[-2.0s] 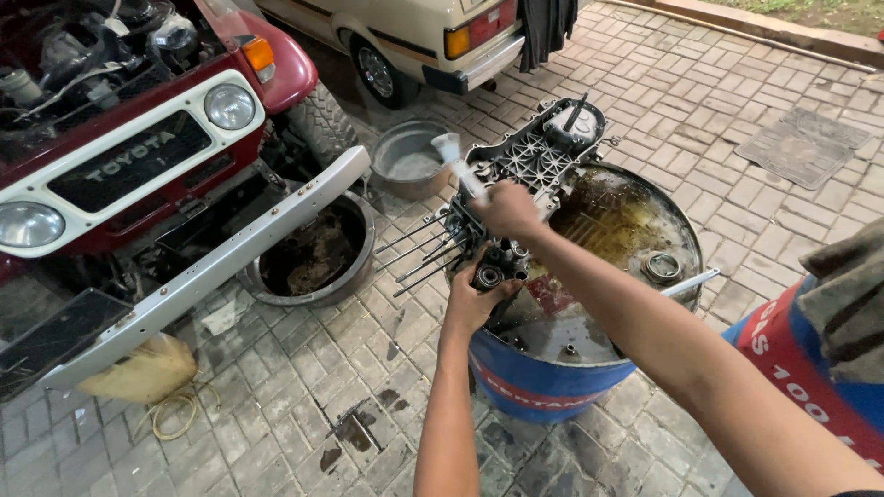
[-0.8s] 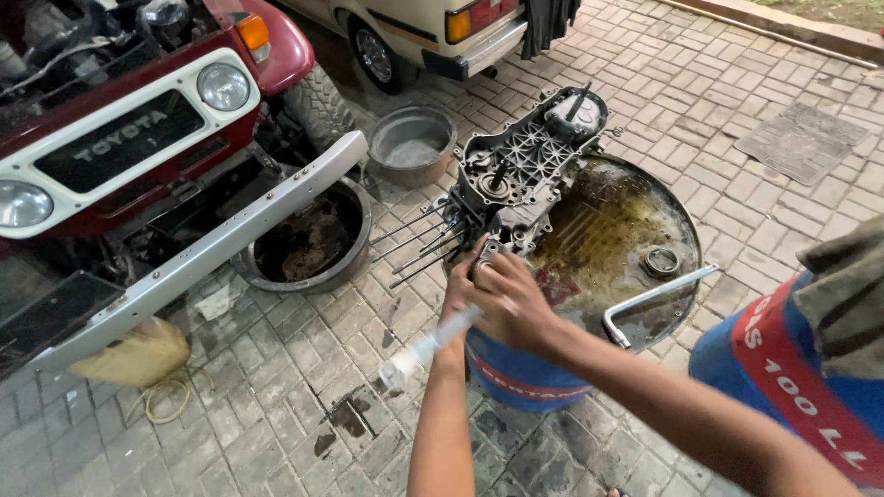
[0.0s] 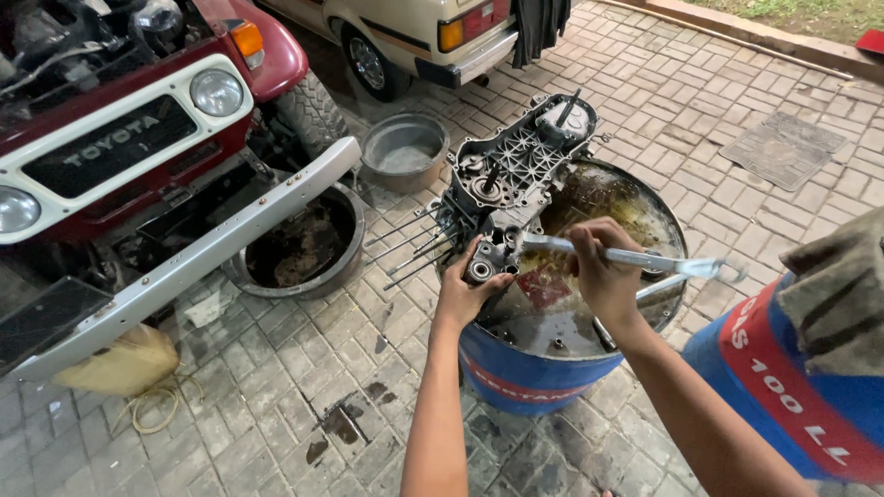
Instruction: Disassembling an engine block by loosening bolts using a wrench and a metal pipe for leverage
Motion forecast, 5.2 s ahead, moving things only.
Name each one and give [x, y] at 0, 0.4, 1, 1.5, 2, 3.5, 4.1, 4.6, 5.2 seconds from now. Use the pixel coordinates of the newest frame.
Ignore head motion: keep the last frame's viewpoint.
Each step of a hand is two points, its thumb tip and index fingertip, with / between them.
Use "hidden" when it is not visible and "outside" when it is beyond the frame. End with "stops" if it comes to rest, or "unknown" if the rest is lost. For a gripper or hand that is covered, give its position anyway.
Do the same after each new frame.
long silver ring wrench: [617, 255] [603, 265] [608, 338] [577, 347] [586, 261] [570, 231] [447, 195] [486, 309] [585, 257]
grey metal engine block: [517, 174] [513, 172] [510, 177] [513, 176] [511, 176] [501, 178] [497, 169] [512, 167] [515, 169]
right hand: [575, 227]/[566, 244] [544, 255]/[545, 245] [564, 331]/[574, 334] [575, 355]/[560, 348] [587, 267]/[576, 266] [577, 243]/[565, 237] [469, 211]/[456, 215] [472, 310]/[477, 305] [587, 266]/[556, 258]

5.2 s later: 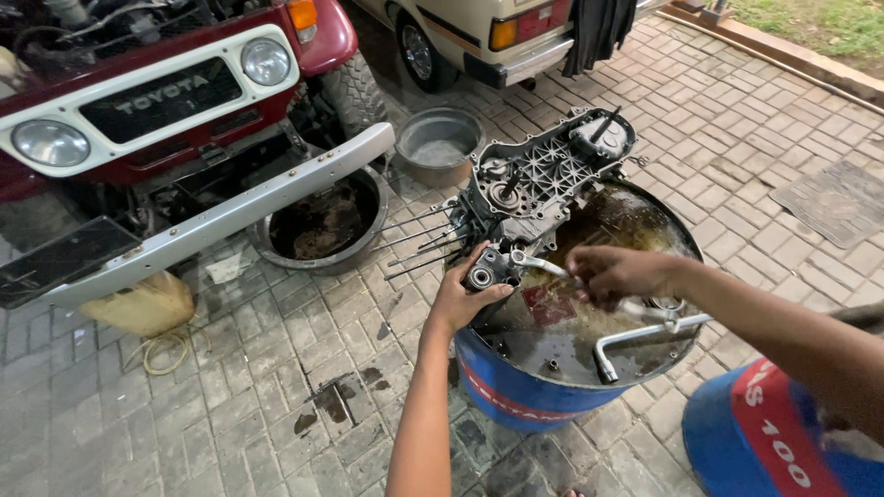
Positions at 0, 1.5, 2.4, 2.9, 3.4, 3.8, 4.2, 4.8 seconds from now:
long silver ring wrench: [591, 284] [558, 331] [537, 193] [470, 195] [437, 292] [515, 336] [578, 283] [544, 194]
left hand: [511, 294]/[490, 244] [511, 293]/[487, 242] [511, 293]/[489, 242] [511, 296]/[486, 246] [491, 295]/[483, 280] [500, 294]/[483, 246] stops
right hand: [591, 294]/[561, 281] [559, 334]/[544, 330] [511, 235]/[533, 240] [491, 236]/[504, 239] [487, 281]/[492, 280] [515, 305]/[498, 296] [542, 287]/[545, 281] [520, 234]/[520, 233]

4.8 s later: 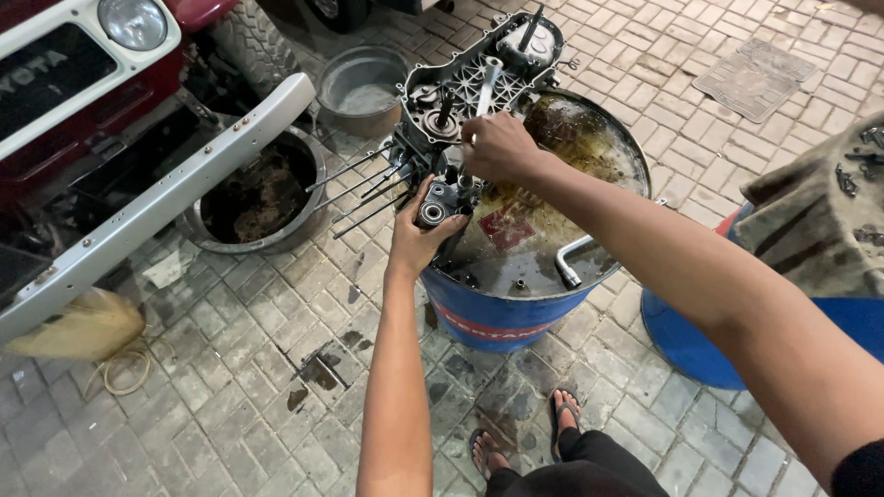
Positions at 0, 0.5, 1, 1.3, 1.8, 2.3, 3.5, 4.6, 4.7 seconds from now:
long silver ring wrench: [483, 108] [404, 120] [417, 248] [509, 253] [538, 176] [464, 110] [418, 224] [534, 155] [519, 149]
right hand: [468, 156]/[467, 156] [436, 159]/[429, 139] [452, 216]/[440, 210] [493, 219]/[474, 220] [494, 188]/[489, 182] [474, 159]/[465, 158] [450, 206]/[441, 195] [490, 178]/[489, 170] [490, 173]/[488, 164]

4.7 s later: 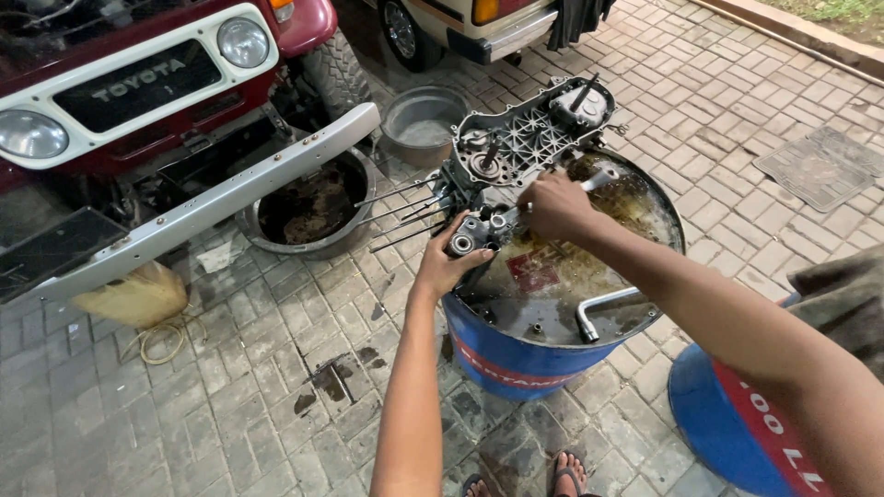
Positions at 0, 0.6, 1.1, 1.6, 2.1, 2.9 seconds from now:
long silver ring wrench: [552, 202] [516, 157] [445, 168] [514, 298] [529, 174] [420, 204]
grey metal engine block: [515, 149] [537, 149] [541, 142] [534, 149] [545, 145] [542, 146]
left hand: [492, 261]/[470, 215] [494, 249]/[471, 211] [494, 241]/[472, 213] [488, 248]/[469, 217] [489, 244]/[469, 220] [485, 240]/[469, 224]
right hand: [521, 220]/[522, 211] [489, 194]/[493, 189] [472, 204]/[468, 195] [509, 255]/[497, 254] [519, 198]/[516, 192] [475, 226]/[456, 207]

